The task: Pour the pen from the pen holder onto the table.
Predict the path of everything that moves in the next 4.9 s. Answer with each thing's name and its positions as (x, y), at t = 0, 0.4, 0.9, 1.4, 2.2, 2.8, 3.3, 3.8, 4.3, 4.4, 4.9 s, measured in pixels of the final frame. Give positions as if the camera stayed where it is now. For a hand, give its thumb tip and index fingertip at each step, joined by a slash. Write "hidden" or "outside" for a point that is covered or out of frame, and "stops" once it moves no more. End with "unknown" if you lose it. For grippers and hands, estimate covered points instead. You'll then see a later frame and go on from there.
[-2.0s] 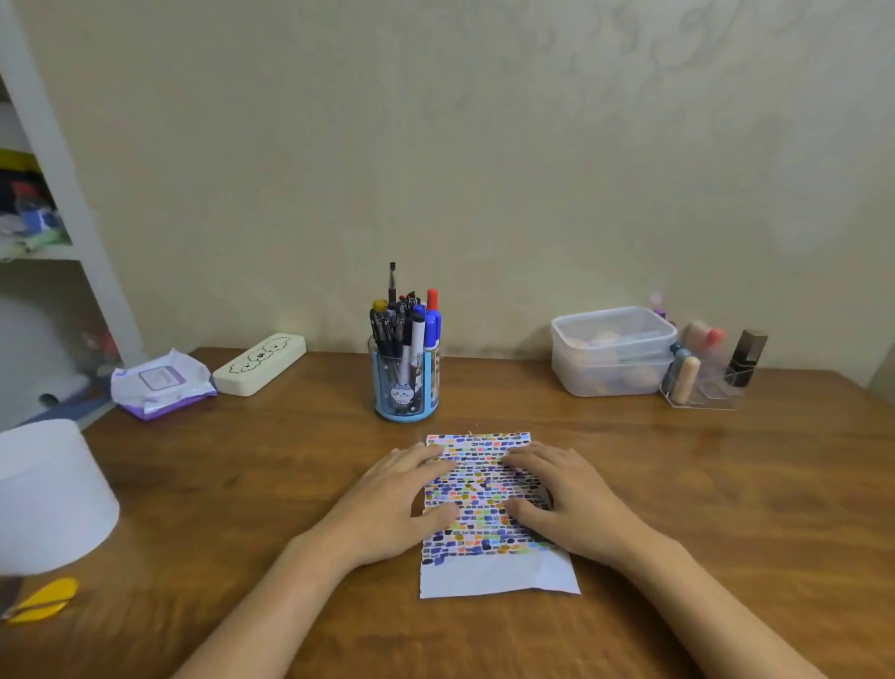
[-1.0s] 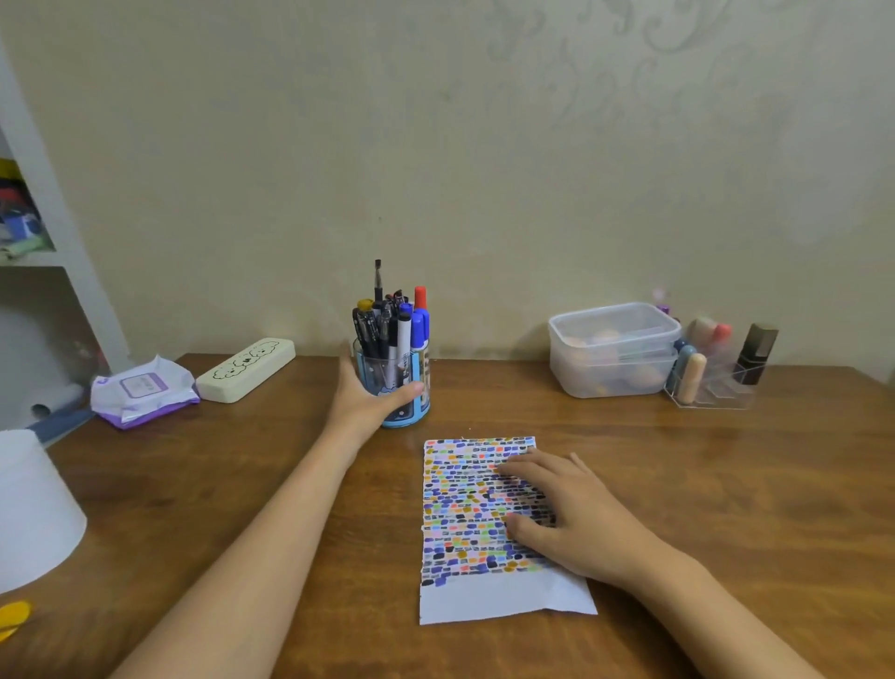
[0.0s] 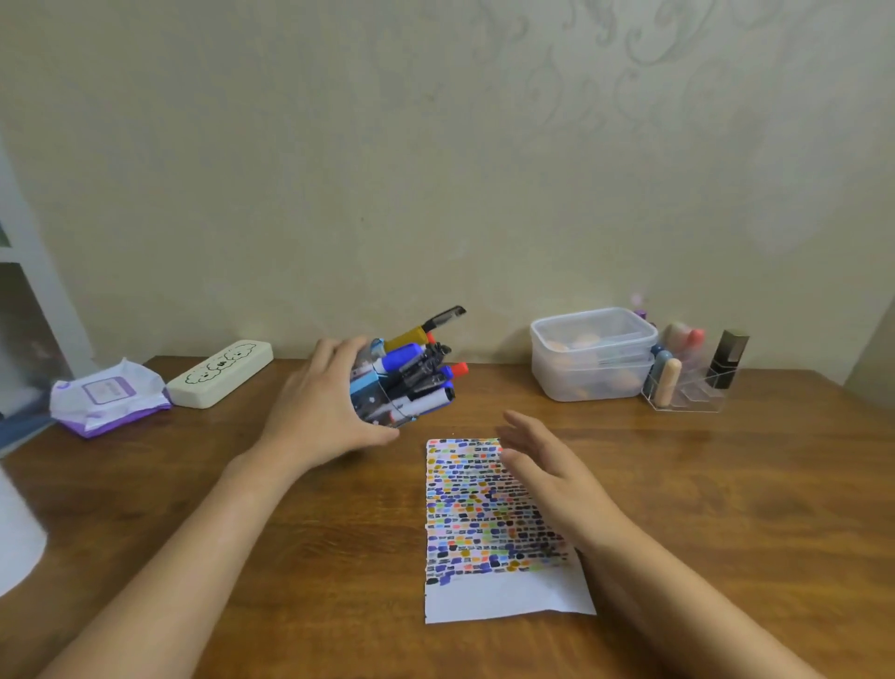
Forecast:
blue pen holder: (357, 392) (394, 401) (402, 413) (404, 415) (402, 411) (399, 410) (388, 407) (375, 406) (359, 399) (366, 397) (421, 412)
bunch of pens and markers: (413, 372) (449, 400) (452, 414) (456, 422) (448, 419) (448, 419) (444, 419) (438, 425) (439, 444) (441, 444) (463, 435)
left hand: (402, 433)/(372, 339) (424, 446)/(426, 348) (419, 451)/(430, 358) (416, 458)/(430, 364) (415, 454)/(426, 360) (411, 454)/(424, 360) (403, 452)/(415, 356) (385, 448)/(397, 355) (373, 442)/(373, 347) (382, 440)/(378, 345) (433, 454)/(441, 356)
right hand: (498, 449)/(500, 403) (457, 440)/(474, 400) (473, 445)/(477, 419) (469, 453)/(481, 426) (475, 438)/(484, 404) (458, 455)/(470, 416) (478, 455)/(474, 420) (468, 464)/(469, 417) (471, 471)/(471, 432) (459, 470)/(469, 430) (476, 433)/(483, 412)

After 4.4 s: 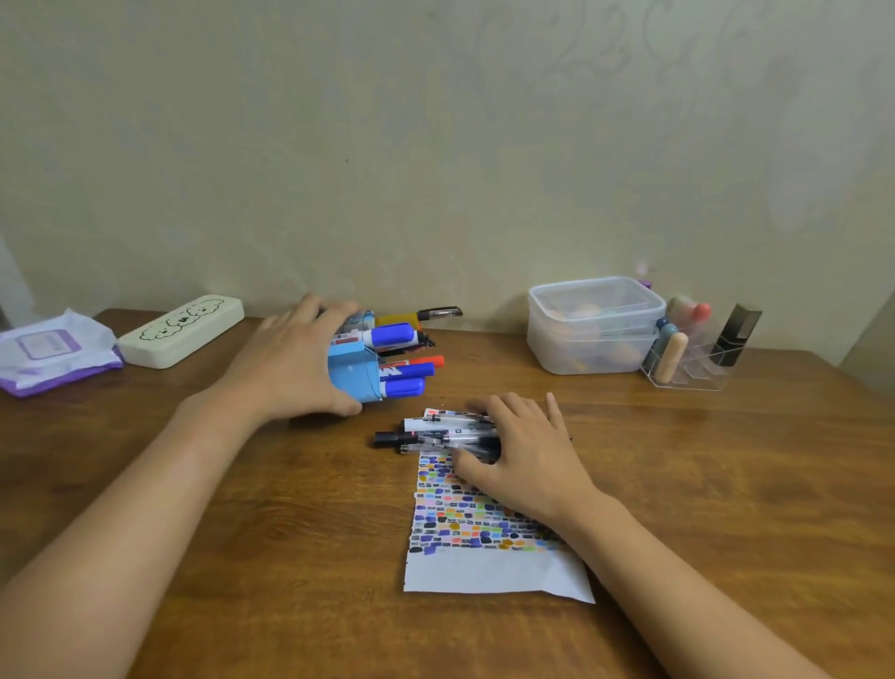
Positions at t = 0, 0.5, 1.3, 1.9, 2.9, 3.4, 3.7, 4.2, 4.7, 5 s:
blue pen holder: (347, 361) (409, 379) (387, 374) (341, 343) (413, 356) (398, 354) (401, 357) (388, 358) stops
bunch of pens and markers: (431, 416) (455, 406) (450, 411) (443, 421) (464, 406) (458, 400) (460, 403) (460, 407) (455, 412) (451, 415)
left hand: (364, 410)/(362, 303) (421, 426)/(433, 318) (395, 420)/(416, 317) (338, 385)/(365, 293) (395, 396)/(450, 314) (393, 399)/(432, 314) (407, 404)/(434, 314) (383, 400)/(419, 312) (395, 406)/(426, 314) (395, 406)/(423, 314)
right hand: (450, 445)/(461, 401) (470, 405)/(478, 382) (498, 407)/(500, 398) (518, 405)/(507, 397) (474, 371)/(486, 337) (481, 395)/(492, 357) (493, 390)/(502, 331) (514, 398)/(511, 367) (493, 424)/(496, 344) (472, 418)/(481, 348)

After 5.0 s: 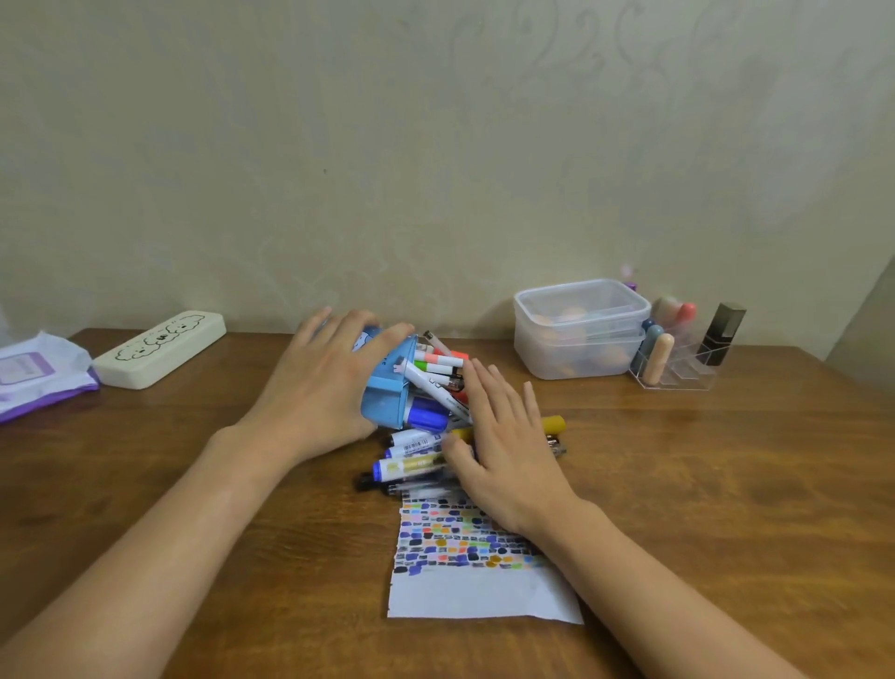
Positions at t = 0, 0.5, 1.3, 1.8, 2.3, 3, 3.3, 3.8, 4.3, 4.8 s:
blue pen holder: (375, 374) (350, 359) (331, 330) (399, 355) (399, 364) (378, 374) (396, 361) (402, 368) (344, 337) (310, 328)
bunch of pens and markers: (436, 427) (434, 432) (432, 434) (444, 444) (450, 444) (442, 457) (442, 462) (445, 460) (439, 448) (434, 442)
left hand: (379, 420)/(405, 325) (354, 404)/(382, 310) (341, 369)/(368, 281) (377, 407)/(441, 328) (373, 416)/(435, 338) (372, 428)/(384, 321) (388, 358)/(378, 281) (412, 353)/(404, 286) (339, 303)/(346, 252) (304, 293)/(311, 247)
right hand: (457, 430)/(465, 358) (483, 409)/(477, 422) (467, 415)/(469, 395) (443, 419)/(495, 337) (465, 405)/(472, 374) (456, 413)/(451, 386) (453, 423)/(452, 379) (449, 414)/(455, 378) (467, 408)/(460, 401) (471, 412)/(461, 396)

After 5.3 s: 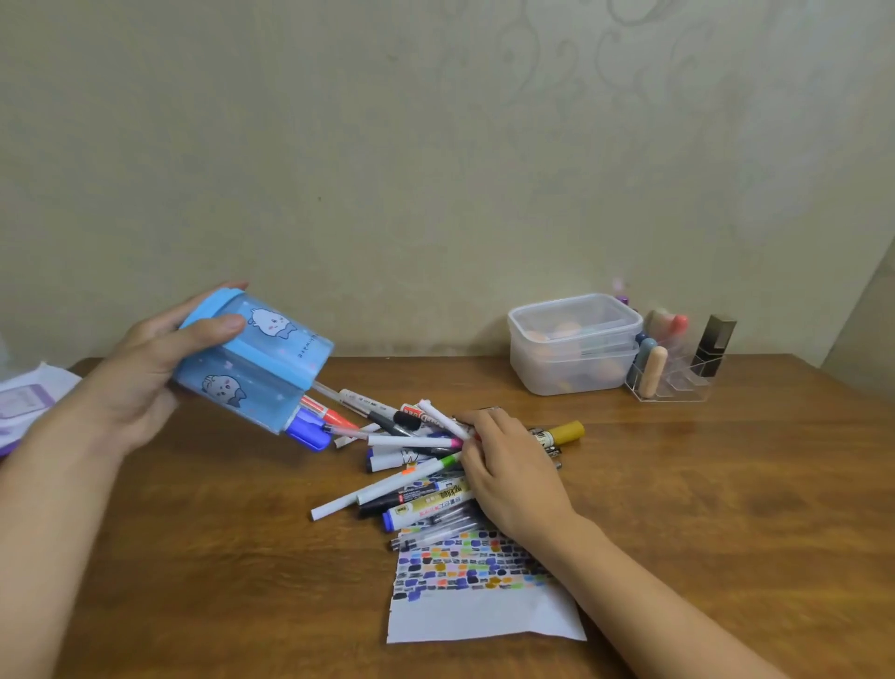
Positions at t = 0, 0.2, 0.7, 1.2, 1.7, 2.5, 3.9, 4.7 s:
blue pen holder: (255, 360) (245, 351) (224, 349) (256, 349) (362, 338) (297, 330) (310, 341) (381, 345)
left hand: (238, 326)/(255, 282) (224, 314)/(240, 276) (197, 317)/(222, 262) (233, 314)/(245, 265) (346, 305)/(348, 260) (268, 293)/(283, 270) (284, 302)/(290, 299) (335, 308)/(371, 312)
right hand: (466, 434)/(457, 420) (466, 432)/(457, 414) (465, 437)/(458, 412) (460, 433)/(454, 409) (413, 434)/(426, 370) (491, 399)/(483, 391) (514, 394)/(504, 384) (425, 404)/(426, 361)

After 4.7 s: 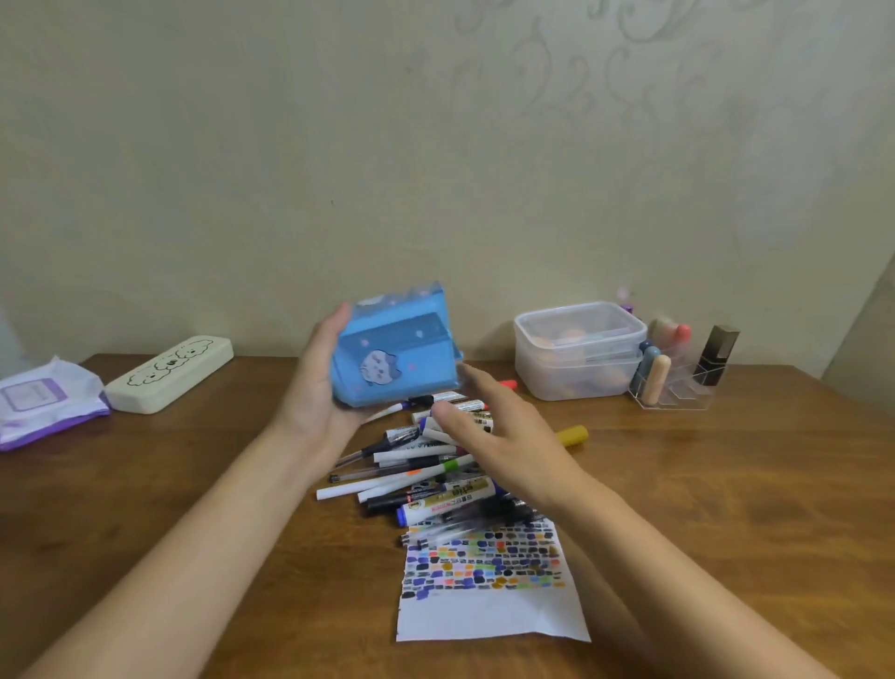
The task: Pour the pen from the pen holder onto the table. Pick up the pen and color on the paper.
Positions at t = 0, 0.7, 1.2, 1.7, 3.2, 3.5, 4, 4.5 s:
blue pen holder: (394, 347) (415, 385) (295, 365) (260, 385) stops
clear gel pen with black grip: hidden hidden hidden hidden (494, 515) (513, 443) (534, 492) (530, 515)
left hand: (351, 310)/(384, 314) (431, 424)/(420, 331) (334, 362)/(275, 326) (301, 383)/(233, 344) (457, 647)/(475, 548) (475, 643)/(485, 541) (462, 637)/(481, 551) (478, 534)/(489, 526)
right hand: (437, 406)/(437, 364) (457, 388)/(459, 341) (450, 427)/(440, 398) (449, 444)/(436, 428) (512, 519)/(510, 509) (533, 465)/(525, 439) (511, 462)/(511, 491) (466, 497)/(479, 522)

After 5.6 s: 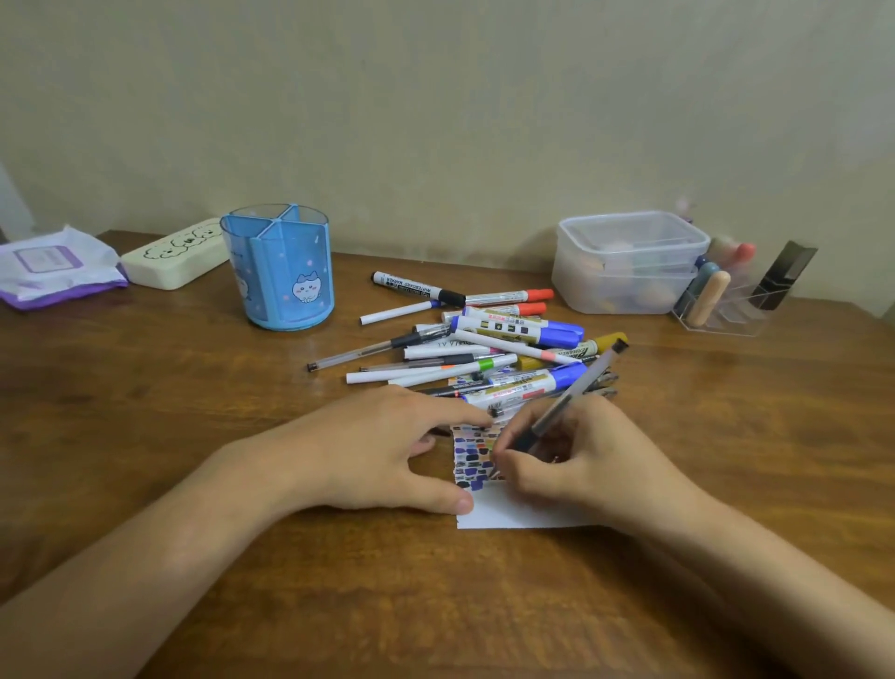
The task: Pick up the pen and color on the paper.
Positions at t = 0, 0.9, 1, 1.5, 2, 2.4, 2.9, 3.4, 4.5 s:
clear gel pen with black grip: (557, 409) (566, 425) stops
left hand: (490, 505)/(519, 413) (492, 510)/(497, 457) stops

